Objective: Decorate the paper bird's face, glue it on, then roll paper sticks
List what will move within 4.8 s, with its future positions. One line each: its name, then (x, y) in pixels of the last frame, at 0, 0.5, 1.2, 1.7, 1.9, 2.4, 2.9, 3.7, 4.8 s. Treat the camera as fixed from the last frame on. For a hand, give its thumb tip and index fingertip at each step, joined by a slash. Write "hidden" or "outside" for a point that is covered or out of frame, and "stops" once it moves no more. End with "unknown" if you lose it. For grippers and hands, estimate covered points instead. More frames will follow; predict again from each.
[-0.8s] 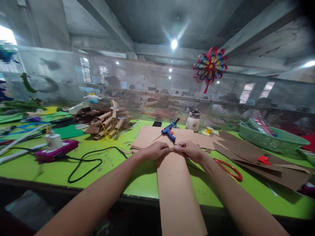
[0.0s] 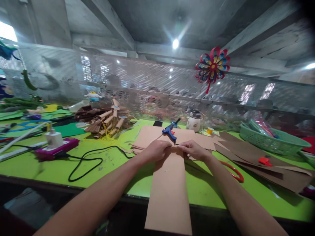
long tan paper strip: (169, 186) (170, 184) (172, 184) (175, 189) (173, 188) (174, 184) (175, 189) (171, 187) (179, 189)
left hand: (169, 150)/(171, 152) (166, 150)/(168, 154) (169, 149)/(165, 155) unknown
right hand: (179, 147)/(181, 156) (179, 146)/(183, 156) (179, 147)/(182, 156) (177, 150)/(176, 155) (178, 148)/(181, 155) (180, 145)/(182, 151) (178, 148)/(183, 154) (179, 147)/(182, 153) (179, 145)/(179, 149)

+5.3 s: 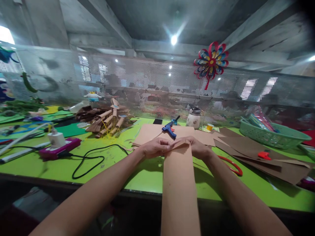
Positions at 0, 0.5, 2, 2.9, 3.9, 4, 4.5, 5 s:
long tan paper strip: (179, 184) (169, 183) (174, 181) (178, 181) (187, 182) (186, 184) (187, 184) (183, 181)
left hand: (172, 149)/(171, 150) (167, 135)/(170, 139) (171, 144)/(173, 145) (172, 144)/(169, 150) (174, 146)/(172, 152) (175, 146)/(174, 152) (172, 147)/(170, 153) (174, 146)/(168, 151)
right hand: (181, 152)/(172, 145) (179, 145)/(178, 148) (177, 145)/(173, 142) (176, 145)/(173, 143) (175, 147)/(173, 144) (175, 148)/(173, 143) (181, 146)/(176, 140) (175, 143)/(178, 149)

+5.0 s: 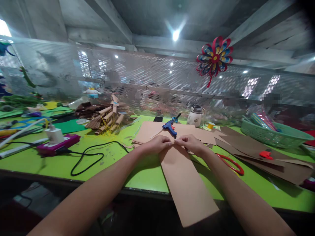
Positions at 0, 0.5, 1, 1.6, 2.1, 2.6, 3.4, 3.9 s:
long tan paper strip: (184, 180) (183, 179) (179, 178) (177, 175) (181, 175) (186, 178) (190, 178) (191, 179)
left hand: (175, 144)/(169, 149) (176, 142)/(171, 148) (175, 142)/(172, 146) (171, 142)/(174, 142) (174, 142)/(175, 146) (173, 144)/(169, 149) stops
right hand: (177, 141)/(179, 147) (178, 140)/(182, 147) (179, 139)/(179, 144) (179, 141)/(175, 141) (179, 139)/(179, 145) (180, 140)/(179, 144) (183, 139)/(182, 142) (181, 141)/(181, 144)

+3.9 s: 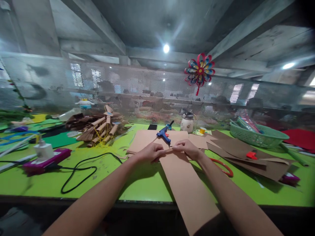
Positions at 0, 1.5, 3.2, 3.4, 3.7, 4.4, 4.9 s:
long tan paper strip: (185, 186) (171, 176) (148, 160) (167, 160) (164, 167) (164, 168) (159, 169)

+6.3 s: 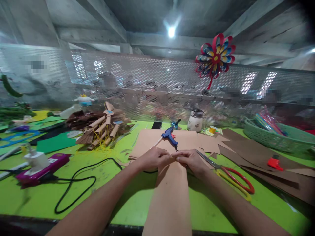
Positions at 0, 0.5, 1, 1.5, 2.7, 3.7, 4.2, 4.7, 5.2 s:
long tan paper strip: (170, 198) (179, 199) (178, 195) (177, 195) (180, 199) (175, 210) (178, 207) (178, 209) (182, 212)
left hand: (172, 156)/(167, 163) (172, 155)/(168, 163) (173, 154)/(170, 162) (173, 156)/(171, 162) (174, 159)/(170, 166) (176, 164)/(174, 166) (176, 165)/(174, 166) (177, 167)/(173, 168) (175, 170)/(172, 170)
right hand: (177, 159)/(172, 156) (178, 158)/(173, 156) (180, 158)/(175, 151) (181, 151)/(187, 162) (180, 154)/(187, 163) (178, 166)/(183, 172) (179, 165)/(184, 170) (179, 167)/(182, 172) (181, 167)/(183, 171)

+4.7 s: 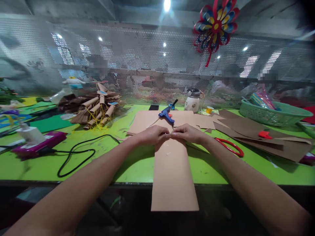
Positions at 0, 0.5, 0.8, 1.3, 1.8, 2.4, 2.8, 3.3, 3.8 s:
long tan paper strip: (172, 170) (176, 172) (173, 171) (174, 170) (182, 170) (176, 172) (173, 167) (173, 171) (168, 167)
right hand: (174, 136)/(176, 141) (175, 136)/(177, 141) (174, 136)/(177, 141) (174, 133)/(181, 138) (176, 132)/(182, 137) (173, 137)/(174, 141) (175, 133)/(181, 138) stops

